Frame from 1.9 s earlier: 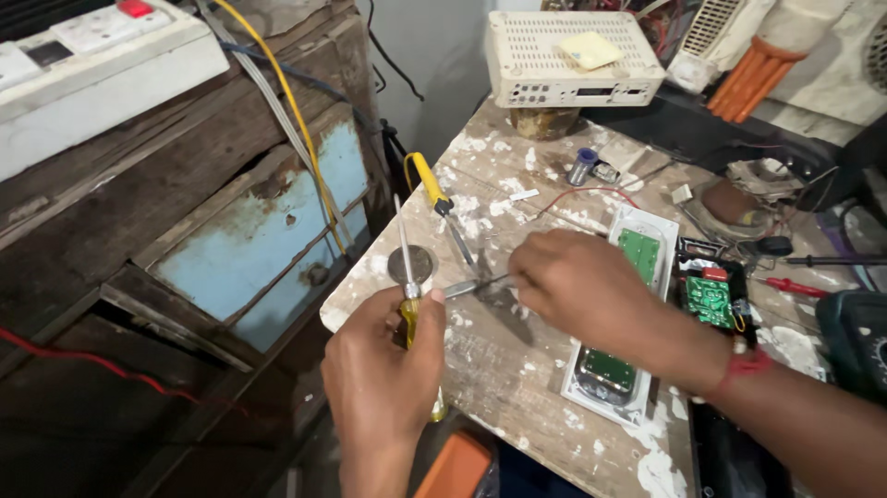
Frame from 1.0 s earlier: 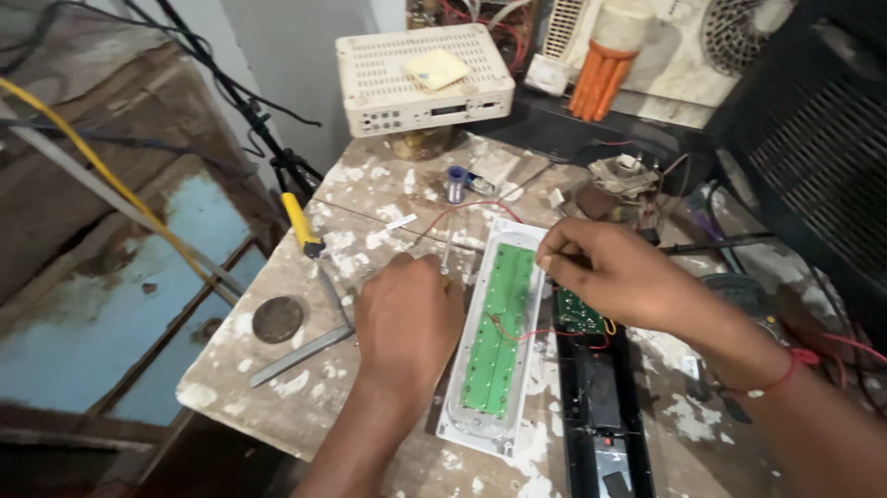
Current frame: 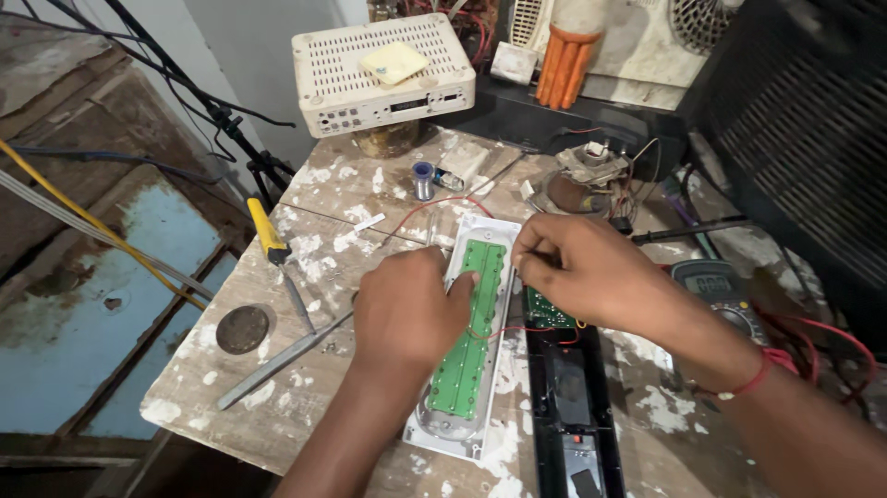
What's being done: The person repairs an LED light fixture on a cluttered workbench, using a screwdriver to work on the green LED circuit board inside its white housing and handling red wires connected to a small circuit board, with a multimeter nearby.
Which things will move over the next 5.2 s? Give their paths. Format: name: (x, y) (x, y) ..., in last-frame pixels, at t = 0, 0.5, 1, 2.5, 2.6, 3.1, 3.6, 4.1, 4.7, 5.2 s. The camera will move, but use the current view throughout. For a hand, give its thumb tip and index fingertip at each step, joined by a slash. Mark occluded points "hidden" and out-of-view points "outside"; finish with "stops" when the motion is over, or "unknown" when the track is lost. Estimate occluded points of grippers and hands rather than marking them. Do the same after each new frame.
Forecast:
white housing with green LED board: (466, 335) (463, 337) (461, 341) (487, 329) stops
left hand: (472, 279)/(437, 287) (478, 287)/(439, 290) (458, 279)/(441, 281) (499, 274)/(503, 246) (502, 271)/(506, 242) (504, 271)/(508, 244) (505, 271)/(508, 243) (502, 267)/(503, 241) (491, 262)/(493, 240) (494, 268)/(495, 245)
right hand: (522, 264)/(526, 263) (528, 264)/(530, 264) (519, 266)/(524, 265) (521, 245)/(521, 231) (522, 245)/(520, 229) (520, 243)/(522, 230) (526, 250)/(521, 227) (527, 237)/(526, 213) (535, 256)/(509, 236) (535, 261)/(507, 233)

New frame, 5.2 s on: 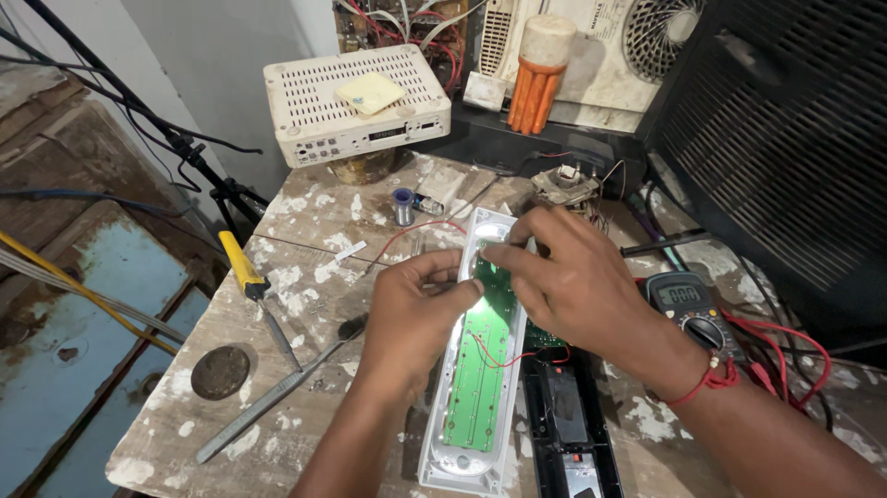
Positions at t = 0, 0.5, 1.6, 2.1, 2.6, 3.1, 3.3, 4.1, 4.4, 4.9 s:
yellow-handled screwdriver: hidden hidden (397, 278) (397, 278) (397, 278) (389, 282) (391, 260) (563, 153) (573, 197) (549, 215)
white housing with green LED board: (478, 349) (476, 349) (463, 359) (463, 364) stops
left hand: (478, 286)/(477, 262) (471, 288)/(472, 263) (459, 300)/(443, 290) (405, 294)/(391, 299) (420, 305)/(386, 303) (381, 246)/(369, 284) (374, 224)/(383, 255) (456, 280)/(430, 290) (467, 304)/(430, 312) (462, 300)/(429, 313)
right hand: (519, 277)/(490, 251) (513, 275)/(487, 255) (493, 250)/(494, 238) (503, 250)/(505, 241) (486, 256)/(492, 249) (458, 282)/(468, 278) (457, 268)/(437, 264) (632, 130)/(624, 140) (614, 150)/(607, 161) (577, 178)/(572, 172)

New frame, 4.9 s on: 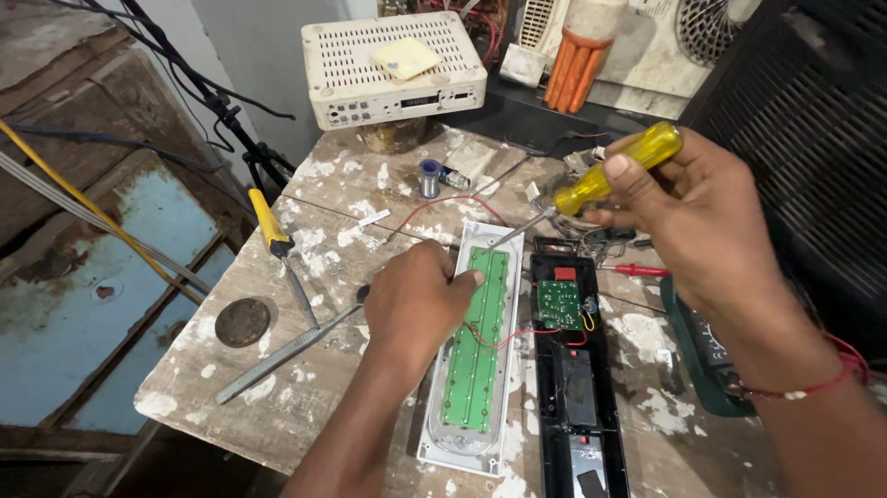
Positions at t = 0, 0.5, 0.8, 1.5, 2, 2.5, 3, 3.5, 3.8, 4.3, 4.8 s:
yellow-handled screwdriver: (579, 194) (560, 202) (554, 206) (554, 200) (548, 194) (548, 194) (538, 194) (545, 196) (545, 195) (542, 197) (525, 201)
left hand: (479, 279)/(445, 289) (478, 280)/(447, 288) (478, 277)/(446, 289) (467, 290)/(448, 290) (455, 286)/(447, 291) (442, 275)/(441, 270) (448, 280)/(444, 275) (445, 281)/(442, 278) (446, 280)/(441, 278) (447, 281)/(442, 283) (445, 285)/(439, 287)
right hand: (612, 160)/(607, 155) (591, 177)/(586, 165) (584, 185)/(583, 171) (574, 185)/(577, 105) (544, 178)/(542, 101) (543, 168)/(543, 96) (528, 177)/(531, 118) (538, 176)/(538, 123) (557, 172)/(549, 117) (529, 175)/(530, 104) (514, 176)/(514, 134)

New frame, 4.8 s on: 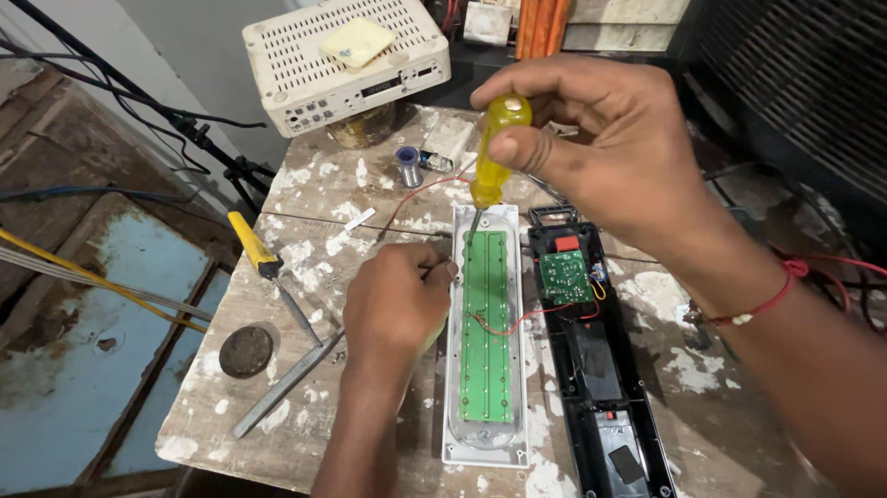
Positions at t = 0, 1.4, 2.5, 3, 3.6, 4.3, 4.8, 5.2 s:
yellow-handled screwdriver: (489, 180) (545, 170) (553, 167) (548, 173) (542, 172) (542, 167) (530, 169) (533, 162)
white housing with green LED board: (486, 331) (459, 326) (468, 311) stops
left hand: (446, 267)/(440, 270) (432, 254)/(423, 255) (456, 238)/(437, 215) (452, 244)/(431, 222) (449, 248)/(424, 224) (451, 246)/(430, 224) stops
right hand: (490, 144)/(482, 97) (561, 133)/(574, 114) (594, 169)/(610, 136) (583, 170)/(603, 135) (585, 165)/(589, 136) (613, 100)/(597, 123) (571, 120)/(589, 150) (613, 97)/(576, 83)

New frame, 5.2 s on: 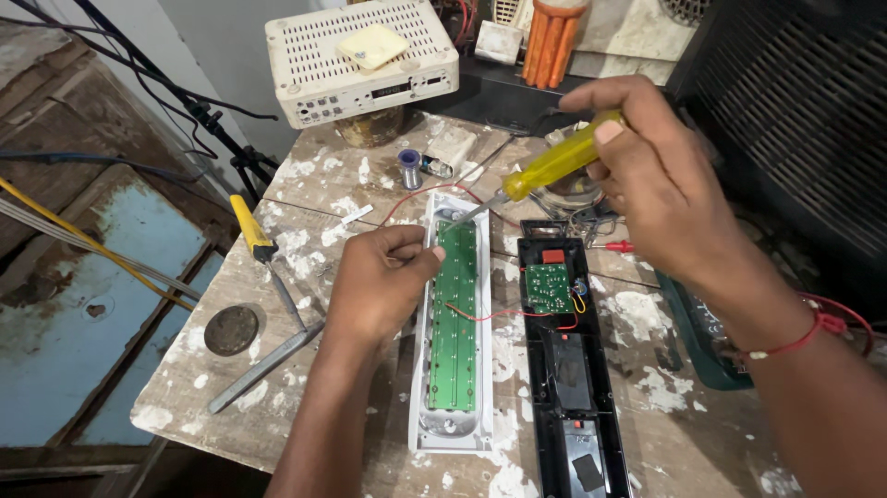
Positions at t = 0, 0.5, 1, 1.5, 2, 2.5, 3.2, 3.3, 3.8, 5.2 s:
yellow-handled screwdriver: (528, 180) (528, 188) (535, 182) (533, 187) (537, 179) (572, 156) (544, 164) (527, 171) (443, 202) (362, 235)
left hand: (442, 254)/(428, 237) (441, 257)/(426, 240) (448, 255)/(428, 236) (449, 257)/(427, 235) (445, 257)/(435, 240) (446, 259)/(434, 240) (433, 257)/(413, 244) (437, 256)/(413, 243) (440, 215)/(454, 232) (228, 291)/(214, 290)
right hand: (607, 125)/(574, 109) (566, 139)/(579, 138) (586, 153)/(589, 129) (561, 149)/(599, 144) (587, 134)/(582, 135) (630, 77)/(629, 129) (617, 132)/(590, 151) (597, 146)/(573, 156) (519, 226)/(502, 203) (406, 258)/(403, 229)

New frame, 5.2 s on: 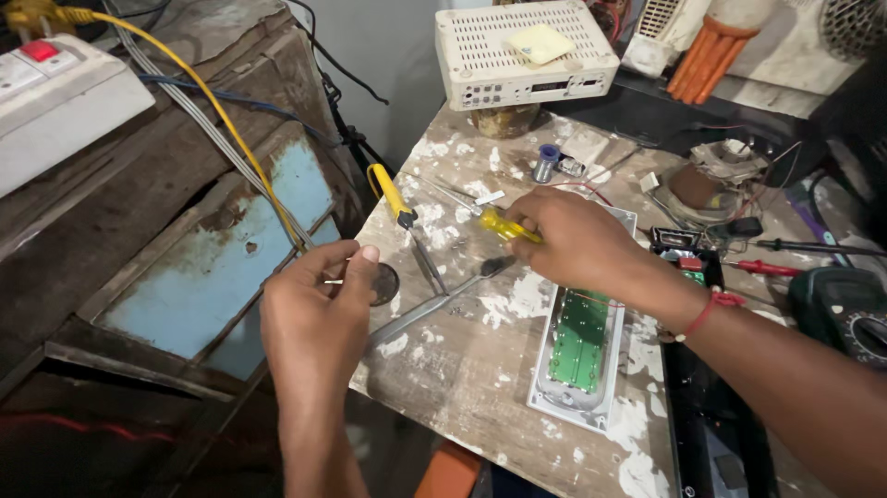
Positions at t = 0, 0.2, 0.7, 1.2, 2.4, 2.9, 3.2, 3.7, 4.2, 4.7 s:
yellow-handled screwdriver: (491, 220) (486, 231) (479, 235) stops
white housing with green LED board: (583, 315) (583, 315) (583, 315) (583, 315) (583, 315) (583, 315) (583, 315) (574, 316) (555, 316) (567, 317)
left hand: (370, 251)/(350, 249) (367, 252)/(349, 249) (377, 258)/(357, 250) (368, 255)/(348, 249) (381, 259)/(365, 251) (476, 259)/(471, 239) (544, 267)/(535, 252) (608, 246)/(592, 234) (564, 257)/(537, 256) (563, 238)/(552, 243)
right hand: (515, 250)/(513, 222) (510, 257)/(510, 232) (503, 308)/(498, 299) (503, 329)/(481, 320) (480, 332)/(483, 320) (517, 260)/(507, 271) (556, 261)/(547, 271) (662, 233)/(651, 244) (641, 255)/(638, 257) (627, 244)/(633, 243)

